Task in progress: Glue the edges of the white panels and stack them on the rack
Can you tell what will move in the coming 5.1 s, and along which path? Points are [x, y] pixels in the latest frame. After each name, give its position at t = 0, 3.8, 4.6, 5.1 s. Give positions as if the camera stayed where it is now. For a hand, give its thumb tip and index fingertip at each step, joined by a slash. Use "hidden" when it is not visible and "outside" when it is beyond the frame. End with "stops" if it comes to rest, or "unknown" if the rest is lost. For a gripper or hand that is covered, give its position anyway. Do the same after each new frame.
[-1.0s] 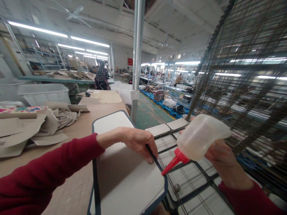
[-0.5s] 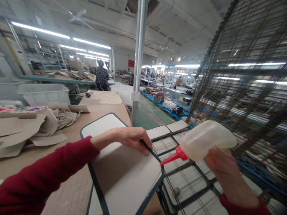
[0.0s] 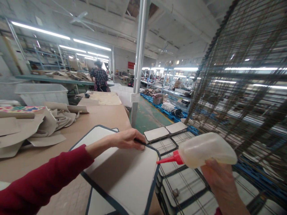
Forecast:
white panel with dark blue border: [117, 169] [120, 168] [125, 167] [129, 169]
translucent glue bottle with red nozzle: [205, 151] [211, 168] [204, 160] [196, 147]
left hand: [145, 151]/[142, 152] [137, 134]/[135, 137] [137, 134]/[134, 137] [135, 135]/[131, 140]
right hand: [207, 152]/[203, 137] [206, 169]/[214, 159] [198, 161]/[213, 157] [197, 148]/[203, 143]

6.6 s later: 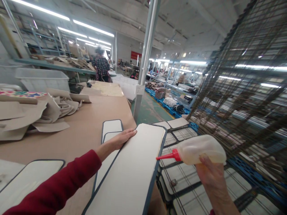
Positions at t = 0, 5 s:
white panel with dark blue border: [132, 167] [154, 134]
translucent glue bottle with red nozzle: [198, 151] [215, 184]
left hand: [140, 132]/[139, 134] [141, 114]/[141, 115]
right hand: [200, 151]/[203, 139] [217, 186]/[220, 178]

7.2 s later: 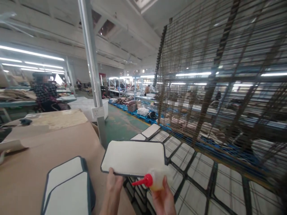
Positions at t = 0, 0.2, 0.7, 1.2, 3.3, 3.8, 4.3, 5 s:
white panel with dark blue border: [134, 158] [137, 158] [155, 163] [129, 176] outside [65, 211] [69, 211] [79, 211]
translucent glue bottle with red nozzle: [158, 178] [165, 180] [179, 187] hidden hidden [197, 201] [197, 207] [197, 212]
left hand: [114, 166]/[115, 159] [116, 169]/[118, 160] [144, 157]/[141, 145] [139, 156]/[142, 146] [80, 184]/[101, 172] [82, 181]/[103, 168] [87, 174]/[103, 165] [93, 172]/[107, 161]
right hand: [166, 176]/[160, 173] [175, 176]/[167, 174] [188, 186]/[179, 180] unknown

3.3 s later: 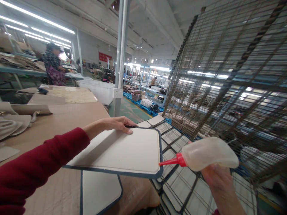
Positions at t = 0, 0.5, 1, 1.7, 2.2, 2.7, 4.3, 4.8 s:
white panel with dark blue border: [122, 150] [122, 149] [123, 150] [126, 153] [132, 154] [133, 155] [136, 157] [141, 153]
left hand: [134, 134]/[141, 133] [132, 133]/[140, 131] [134, 131]/[139, 130] [134, 132]/[139, 129] [137, 135]/[140, 132] [138, 135]/[141, 131] [144, 131]/[143, 129] [147, 130]/[145, 129]

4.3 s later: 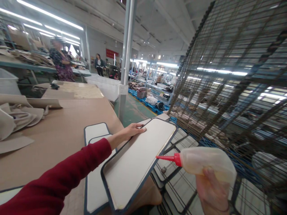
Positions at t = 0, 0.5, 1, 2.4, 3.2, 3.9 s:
white panel with dark blue border: [139, 155] [144, 152] [146, 149] [143, 143] [142, 152] [142, 151]
translucent glue bottle with red nozzle: hidden hidden [198, 168] [223, 158] [250, 159] [226, 162]
left hand: [148, 130]/[148, 128] [152, 128]/[150, 127] [151, 127]/[150, 126] [149, 122]/[146, 120] [145, 131]/[146, 124] [147, 131]/[148, 125]

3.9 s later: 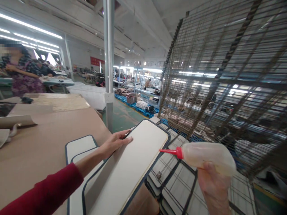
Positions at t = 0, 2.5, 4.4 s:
white panel with dark blue border: [130, 161] [131, 147] [131, 162]
translucent glue bottle with red nozzle: [206, 157] [186, 174] [174, 160]
left hand: [133, 139]/[135, 132] [131, 127]/[128, 126] [130, 143]/[138, 135]
right hand: [204, 158]/[209, 154] [189, 179]/[185, 175] [173, 162]/[180, 155]

